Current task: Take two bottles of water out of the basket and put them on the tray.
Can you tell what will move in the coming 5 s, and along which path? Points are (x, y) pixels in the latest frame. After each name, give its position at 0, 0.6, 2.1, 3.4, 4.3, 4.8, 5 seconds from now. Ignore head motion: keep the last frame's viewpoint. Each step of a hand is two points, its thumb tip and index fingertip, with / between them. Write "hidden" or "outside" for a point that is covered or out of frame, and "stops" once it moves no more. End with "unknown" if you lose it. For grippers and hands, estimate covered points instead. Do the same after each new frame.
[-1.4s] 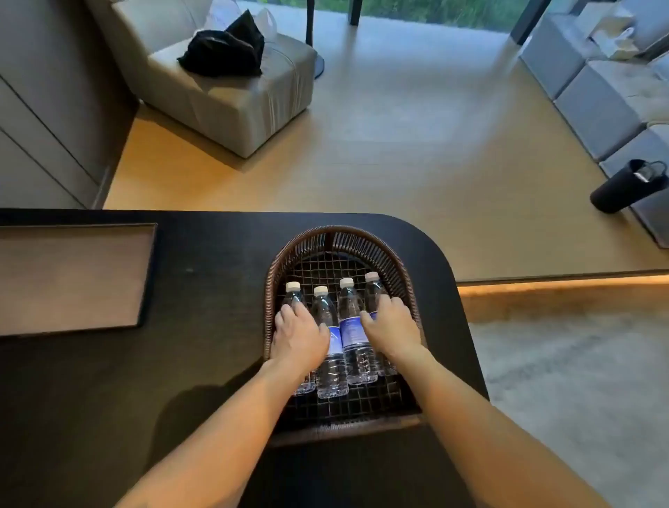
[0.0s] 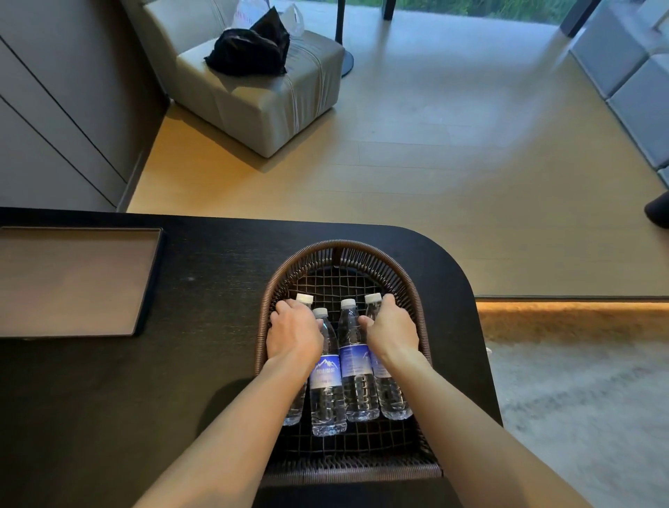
water bottle with blue label: (297, 359) (296, 390) outside outside outside stops
water bottle with blue label: (385, 356) (390, 379) (70, 319) (39, 218) stops
left hand: (318, 317)/(290, 304) (317, 373)/(299, 361) outside outside outside outside outside
right hand: (363, 316)/(378, 308) (370, 377)/(384, 351) outside outside outside outside/(26, 205) outside/(42, 247)

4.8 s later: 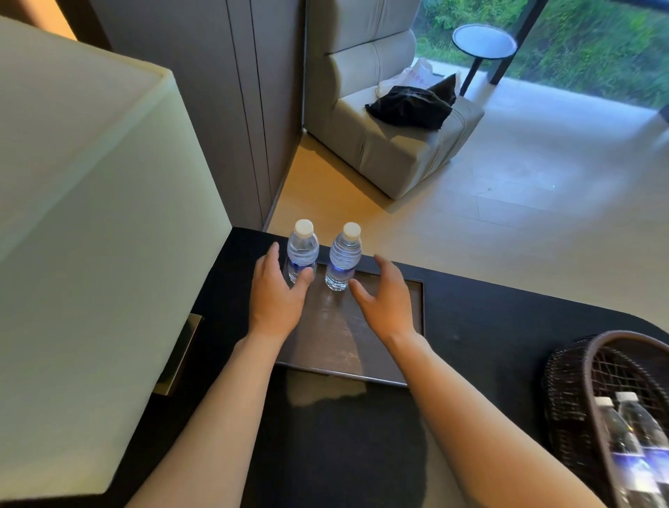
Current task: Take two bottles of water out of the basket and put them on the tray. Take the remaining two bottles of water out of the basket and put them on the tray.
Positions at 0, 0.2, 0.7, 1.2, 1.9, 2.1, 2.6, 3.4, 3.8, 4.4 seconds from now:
water bottle with blue label: (628, 461) (628, 461) (628, 461) (628, 461) (614, 468) (612, 468) (644, 480) outside outside (323, 374)
water bottle with blue label: (650, 445) (650, 445) (650, 445) (650, 445) (641, 460) (632, 459) (662, 471) outside outside (400, 365)
left hand: (308, 269)/(275, 242) (319, 316)/(297, 293) outside outside (633, 442)/(594, 427) (633, 437)/(589, 426) (668, 458)/(645, 448) outside outside (344, 384)/(314, 342)
right hand: (350, 280)/(376, 255) (380, 323)/(400, 301) outside outside (664, 441)/outside (639, 429)/(654, 438) outside outside outside (394, 382)/(423, 341)

